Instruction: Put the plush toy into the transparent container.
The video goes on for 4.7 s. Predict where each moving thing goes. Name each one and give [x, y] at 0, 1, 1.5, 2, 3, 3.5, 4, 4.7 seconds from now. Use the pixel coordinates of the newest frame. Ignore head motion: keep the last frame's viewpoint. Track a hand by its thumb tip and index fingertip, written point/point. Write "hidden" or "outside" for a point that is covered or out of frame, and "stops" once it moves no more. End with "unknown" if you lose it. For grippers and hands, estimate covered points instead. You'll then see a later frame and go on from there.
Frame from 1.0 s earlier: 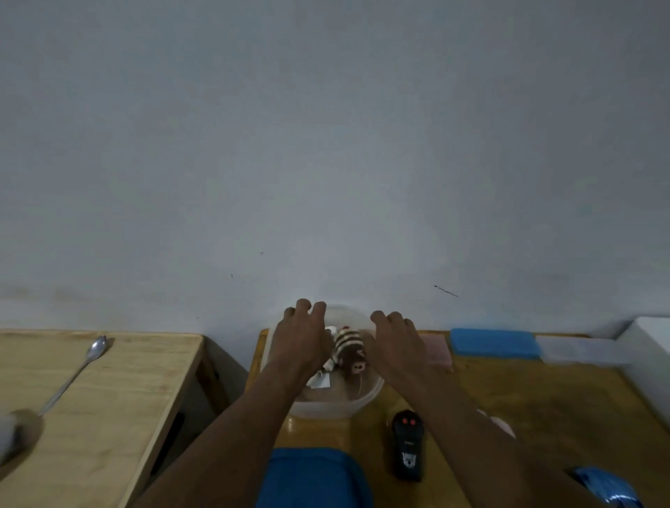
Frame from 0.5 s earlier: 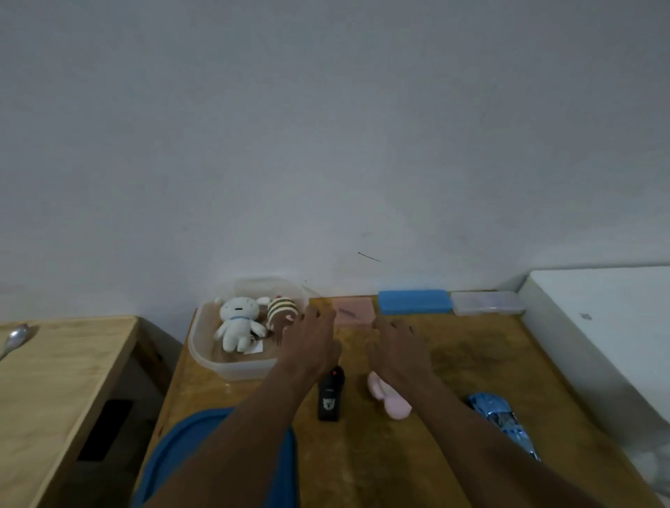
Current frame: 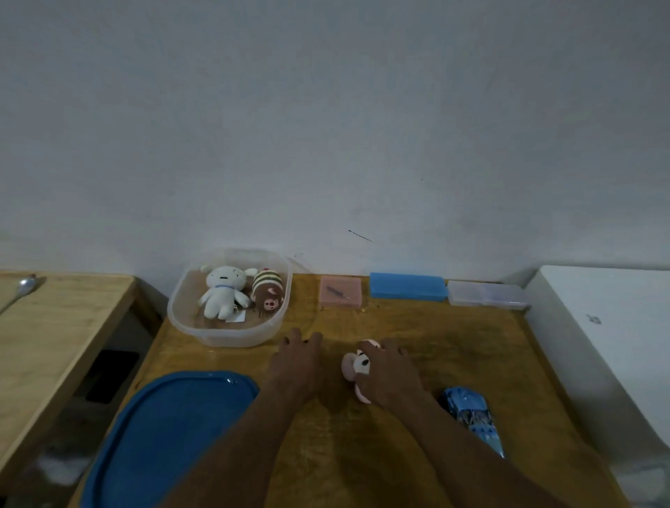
pink and white plush toy: [361, 370] [361, 363] [343, 320] [245, 288] hidden hidden [236, 316] [247, 315]
black remote control with red buttons: [305, 362] [317, 352] [302, 305] [215, 284] [228, 305] [225, 306] [221, 306] [213, 307]
left hand: [321, 363]/[317, 334] [323, 368]/[318, 336] [303, 322]/[300, 289] [215, 298]/[211, 268] [221, 297]/[222, 283] unknown
right hand: [354, 369]/[358, 342] [357, 379]/[357, 346] [336, 325]/[343, 294] [250, 294]/[255, 266] unknown

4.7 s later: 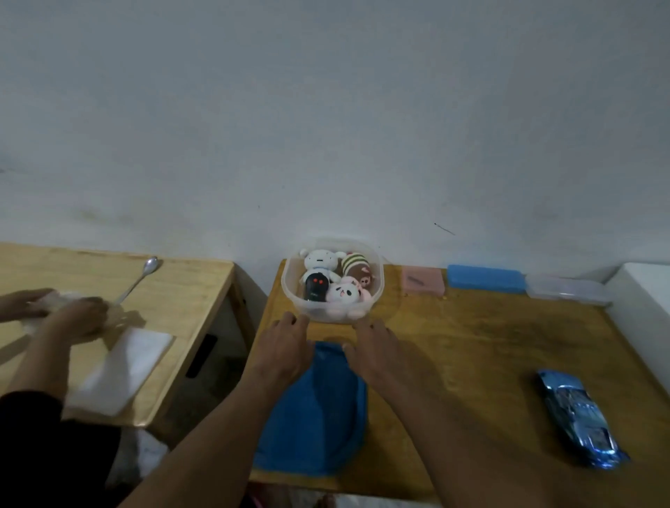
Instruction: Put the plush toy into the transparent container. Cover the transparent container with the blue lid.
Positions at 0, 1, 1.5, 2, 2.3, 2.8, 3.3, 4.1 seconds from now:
blue plastic lid: [311, 411] [315, 401] [318, 365] [334, 297] [342, 276] [339, 283] [336, 290] [338, 291]
left hand: [312, 337]/[307, 318] [251, 416]/[239, 392] [243, 385]/[239, 344] [266, 312]/[260, 271] [289, 277]/[283, 248] [297, 274]/[289, 255] stops
right hand: [346, 343]/[355, 327] [355, 421]/[356, 422] [347, 385]/[367, 347] [369, 309]/[380, 286] [373, 283]/[388, 263] [375, 275]/[384, 262] stops

